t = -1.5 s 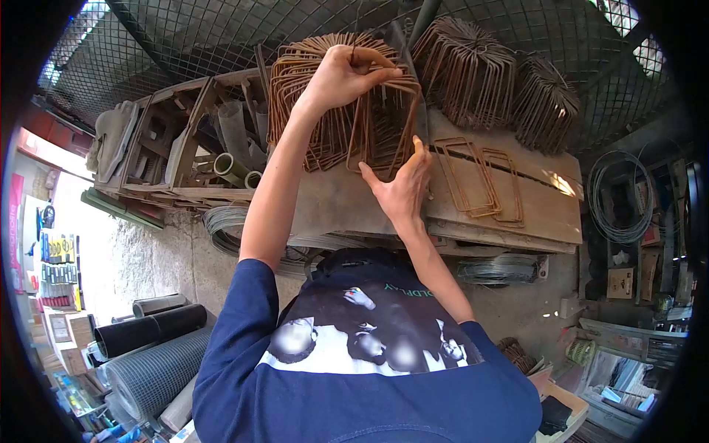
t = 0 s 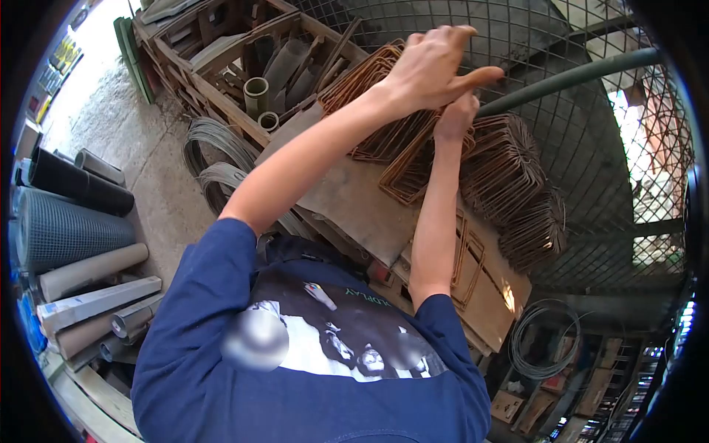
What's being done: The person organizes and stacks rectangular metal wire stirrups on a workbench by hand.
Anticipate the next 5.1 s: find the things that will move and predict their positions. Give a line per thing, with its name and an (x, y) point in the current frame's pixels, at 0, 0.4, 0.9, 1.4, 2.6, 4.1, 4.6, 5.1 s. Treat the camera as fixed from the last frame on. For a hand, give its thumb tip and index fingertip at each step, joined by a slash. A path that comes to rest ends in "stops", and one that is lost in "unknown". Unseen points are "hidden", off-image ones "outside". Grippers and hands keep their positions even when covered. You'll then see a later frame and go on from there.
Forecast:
bundle of rusty rectangular wire stirrups: (405, 127) (407, 110) (420, 107) (412, 120) (418, 132) (427, 119) (419, 123) (427, 131)
left hand: (488, 79)/(460, 39) (378, 89)/(372, 53) (389, 95)/(383, 61) (386, 90)/(386, 58) (402, 173)/(402, 127) (412, 172)/(405, 128) (414, 150)/(402, 98) (426, 119)/(448, 98)
right hand: (465, 77)/(444, 82) (493, 50)/(479, 78) (485, 39)/(493, 69) (481, 70)/(484, 107) (447, 81)/(432, 107) (424, 90)/(419, 110) (425, 93)/(418, 115) (433, 101)/(423, 96)

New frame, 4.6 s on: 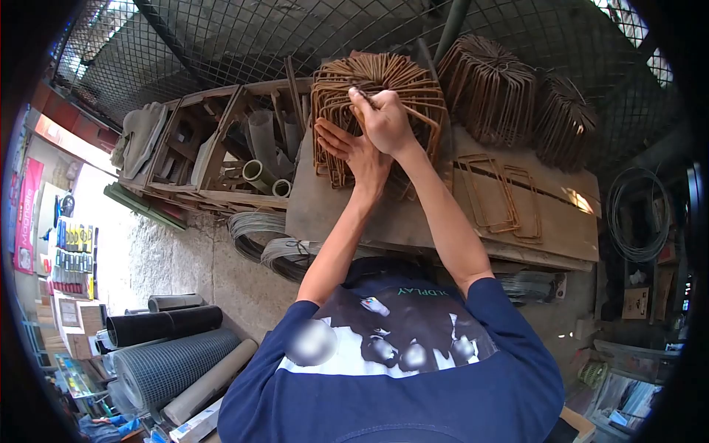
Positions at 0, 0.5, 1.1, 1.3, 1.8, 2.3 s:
left hand: (398, 137)/(348, 108) (377, 111)/(379, 80) (391, 97)/(394, 97) (392, 88)/(397, 95) (402, 82)/(398, 95) (407, 74)/(398, 97)
right hand: (353, 95)/(366, 115) (361, 98)/(354, 98) (368, 132)/(432, 96) (372, 153)/(438, 130) (390, 157)/(453, 129) (384, 158)/(448, 134)

